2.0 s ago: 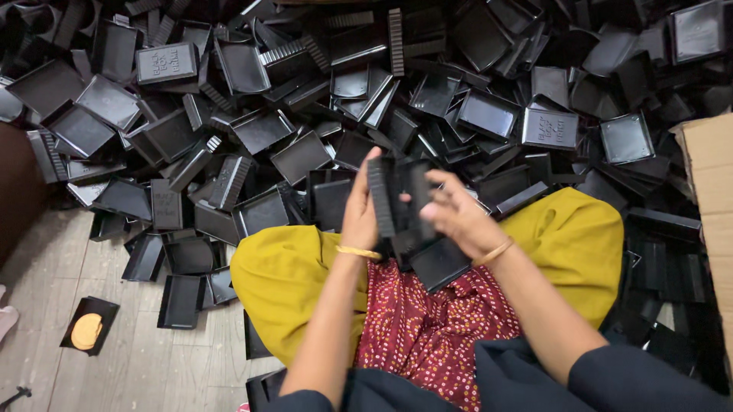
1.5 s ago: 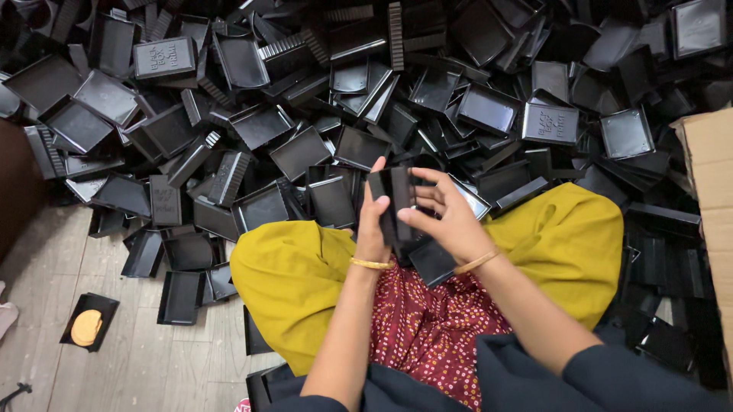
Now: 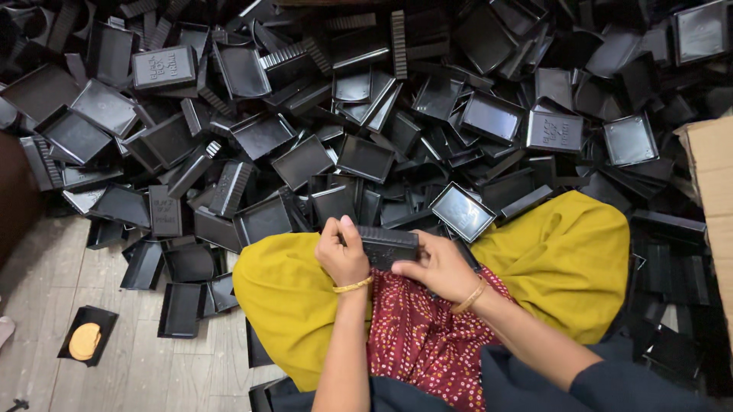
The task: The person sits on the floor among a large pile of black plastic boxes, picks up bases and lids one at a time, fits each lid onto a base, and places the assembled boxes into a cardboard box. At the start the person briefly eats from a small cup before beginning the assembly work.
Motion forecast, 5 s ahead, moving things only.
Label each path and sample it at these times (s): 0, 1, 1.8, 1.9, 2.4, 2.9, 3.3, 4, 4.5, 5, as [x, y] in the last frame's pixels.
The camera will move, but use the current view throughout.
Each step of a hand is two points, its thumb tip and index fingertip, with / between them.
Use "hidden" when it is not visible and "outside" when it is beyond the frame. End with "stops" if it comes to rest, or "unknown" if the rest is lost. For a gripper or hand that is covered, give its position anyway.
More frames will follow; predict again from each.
black ribbed plastic lid: hidden [327, 210] [382, 221] [387, 224] [384, 235] hidden hidden hidden hidden hidden
black plastic box base: hidden [372, 216] [398, 218] [398, 221] [386, 228] hidden hidden hidden hidden hidden
black ribbed plastic lid: hidden hidden hidden hidden hidden [369, 167] [385, 204] [393, 230] [399, 239] [371, 154]
black plastic box base: hidden hidden hidden hidden hidden [409, 171] [410, 208] [409, 231] [406, 237] [376, 152]
left hand: [346, 216]/[346, 239] [316, 213]/[305, 178] [356, 193]/[383, 182] [359, 197]/[387, 188] [336, 196]/[357, 206] [377, 195]/[369, 187] [396, 216]/[388, 193] [368, 200]/[393, 185] [366, 200]/[388, 202] [330, 182]/[334, 188]
right hand: [397, 268]/[393, 245] [395, 213]/[373, 191] [397, 251]/[407, 205] [397, 254]/[403, 212] [396, 248]/[408, 225] [423, 173]/[419, 158] [414, 229]/[414, 226] [403, 254]/[409, 218] [415, 248]/[405, 229] [405, 161]/[405, 136]

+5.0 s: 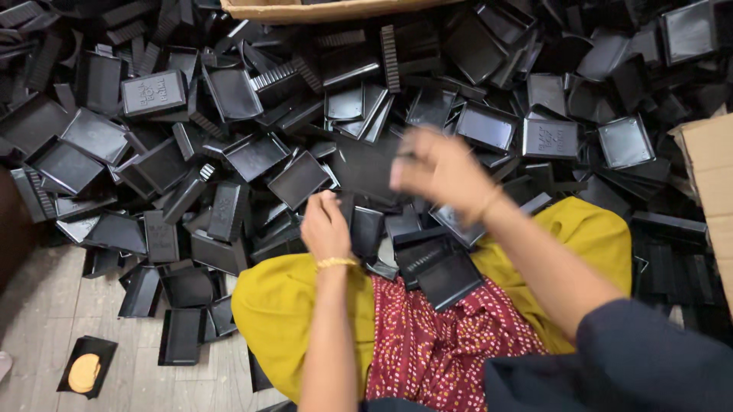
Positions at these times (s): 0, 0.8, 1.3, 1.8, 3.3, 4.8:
black plastic box base: hidden [329, 222] [354, 216] [372, 222] hidden hidden
black ribbed plastic lid: hidden [368, 188] [372, 204] [369, 230] hidden hidden
left hand: [326, 197]/[331, 203] [312, 220]/[311, 186] [323, 195]/[350, 178] [328, 194]/[345, 203] [340, 205]/[368, 195] [344, 207]/[371, 187]
right hand: [401, 175]/[400, 150] [355, 187]/[366, 161] [371, 227]/[382, 176] [381, 246]/[380, 231] [395, 268]/[407, 239] [389, 262]/[393, 219]

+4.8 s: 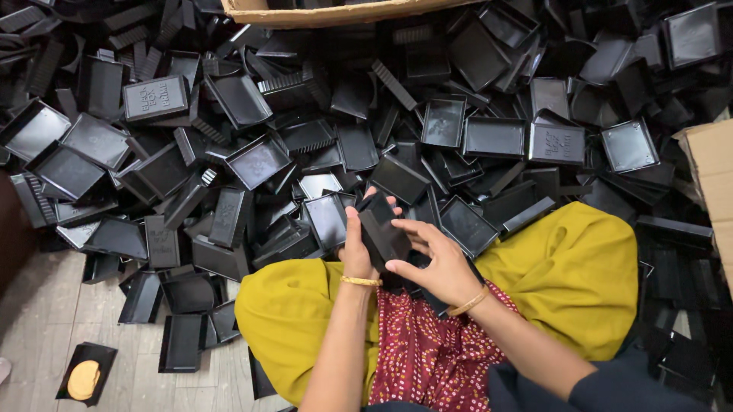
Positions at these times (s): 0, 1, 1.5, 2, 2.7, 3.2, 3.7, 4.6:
black ribbed plastic lid: [376, 235] [386, 251] hidden hidden hidden hidden hidden hidden
black ribbed plastic lid: [307, 134] [307, 134] [310, 138] [364, 217] [384, 232] hidden hidden hidden
black plastic box base: [400, 180] [400, 180] [400, 180] [415, 188] [387, 225] hidden hidden hidden
black ribbed plastic lid: [230, 217] [230, 217] [230, 217] [230, 217] [230, 217] [231, 207] [287, 201] [344, 248]
black plastic box base: hidden hidden hidden hidden [377, 197] [377, 197] [373, 192] [352, 237]
left hand: [347, 211]/[374, 190] [348, 205]/[360, 219] [335, 151]/[328, 153] [329, 198]/[347, 178] [339, 199]/[358, 210] [260, 208]/[224, 193] [305, 205]/[284, 180] [296, 216]/[318, 223]
right hand: [392, 267]/[396, 223] [403, 266]/[396, 251] [389, 128]/[389, 109] [416, 216]/[423, 179] [405, 251]/[407, 233] [395, 105]/[383, 86] [388, 203]/[369, 166] [364, 263]/[367, 242]

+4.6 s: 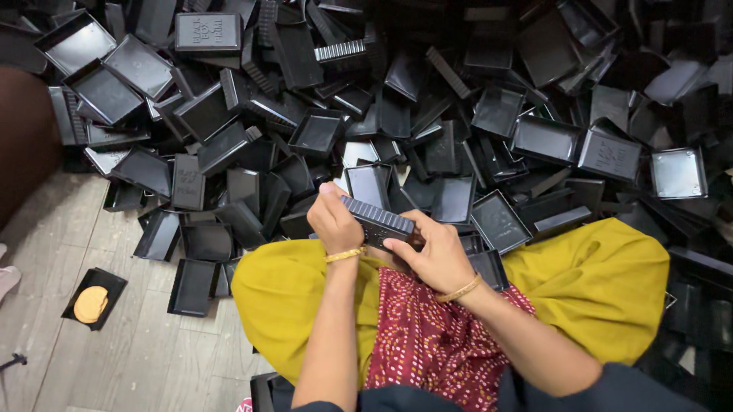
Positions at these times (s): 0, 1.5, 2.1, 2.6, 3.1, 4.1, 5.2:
black ribbed plastic lid: hidden [371, 200] [380, 215] hidden hidden hidden hidden
black ribbed plastic lid: hidden hidden hidden [337, 129] [343, 177] [377, 215] hidden
black plastic box base: hidden hidden hidden hidden [396, 141] [381, 207] hidden
black plastic box base: hidden hidden hidden hidden hidden [436, 175] [436, 151]
left hand: [327, 184]/[345, 195] [342, 178]/[368, 163] [342, 173]/[345, 191] [356, 140]/[331, 117] [324, 155]/[332, 136] [338, 167]/[354, 178] [363, 184]/[359, 151]
right hand: [387, 244]/[393, 224] [383, 228]/[391, 188] [388, 227]/[390, 209] outside [386, 167]/[397, 117] [389, 217]/[378, 210] [433, 180]/[439, 139]

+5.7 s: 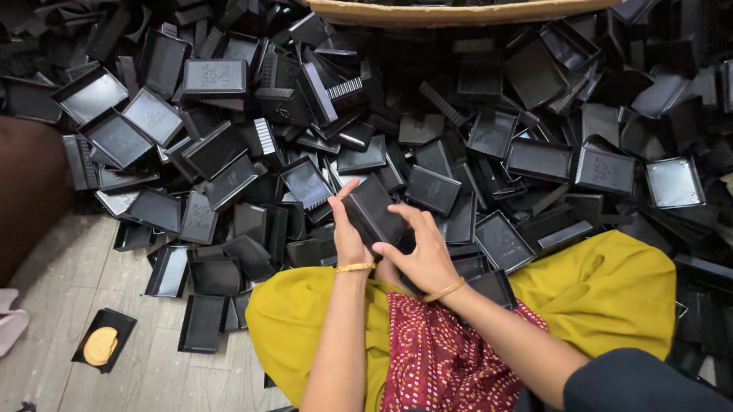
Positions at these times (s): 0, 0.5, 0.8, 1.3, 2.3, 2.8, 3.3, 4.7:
black ribbed plastic lid: [366, 216] [368, 224] [375, 221] [376, 235] hidden hidden hidden hidden
black plastic box base: [379, 211] [381, 218] [386, 216] [379, 228] hidden hidden hidden hidden
black ribbed plastic lid: [432, 189] [432, 189] [432, 189] [432, 189] [385, 204] [376, 231] hidden hidden
black plastic box base: hidden hidden hidden hidden hidden [380, 205] [379, 220] [386, 222]
left hand: [330, 200]/[356, 182] [332, 202]/[357, 183] [338, 204]/[360, 184] [328, 199]/[353, 214] [333, 194]/[356, 180] [336, 195]/[353, 205] [357, 198]/[359, 195] [328, 199]/[363, 194]
right hand: [379, 247]/[394, 212] [387, 254]/[396, 220] [387, 250]/[397, 221] [385, 258]/[400, 232] [382, 233]/[394, 187] [388, 246]/[387, 232] [427, 115]/[431, 104] [386, 256]/[390, 216]

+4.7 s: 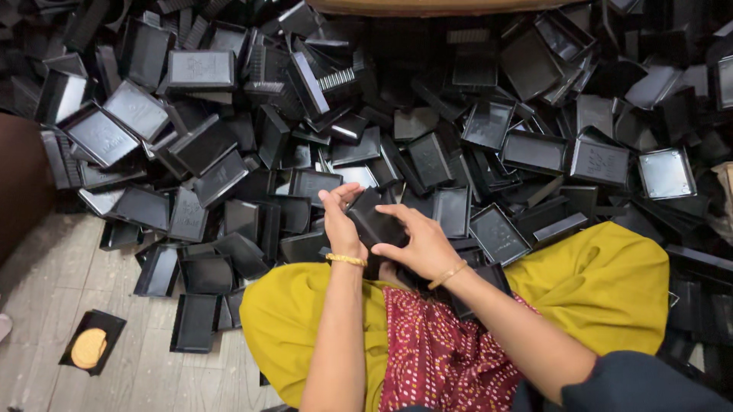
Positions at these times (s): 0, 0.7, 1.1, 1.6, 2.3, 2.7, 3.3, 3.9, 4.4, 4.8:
black plastic box base: [379, 217] [359, 204] hidden hidden hidden hidden hidden hidden hidden hidden
black plastic box base: hidden hidden [326, 186] [327, 197] [356, 209] hidden hidden hidden hidden hidden
black ribbed plastic lid: hidden hidden [350, 143] [383, 170] [353, 218] hidden hidden hidden hidden hidden
black ribbed plastic lid: hidden hidden hidden hidden hidden [304, 157] [347, 219] [360, 222] [354, 212] outside
black plastic box base: hidden hidden hidden hidden hidden hidden [371, 198] [367, 218] [357, 203] outside
left hand: [321, 194]/[355, 189] [302, 186]/[327, 192] [325, 171]/[328, 163] [294, 183]/[308, 161] [298, 186]/[321, 198] [310, 151]/[300, 145] [311, 193]/[334, 178] [338, 192]/[363, 183] [305, 186]/[327, 194] [350, 167]/[328, 159]
right hand: [380, 251]/[383, 211] [372, 216]/[388, 194] [353, 162]/[358, 143] [387, 200]/[395, 165] [366, 240]/[374, 221] [425, 52]/[419, 37] [370, 208]/[374, 182] [373, 235]/[372, 206] [369, 223]/[382, 209] outside

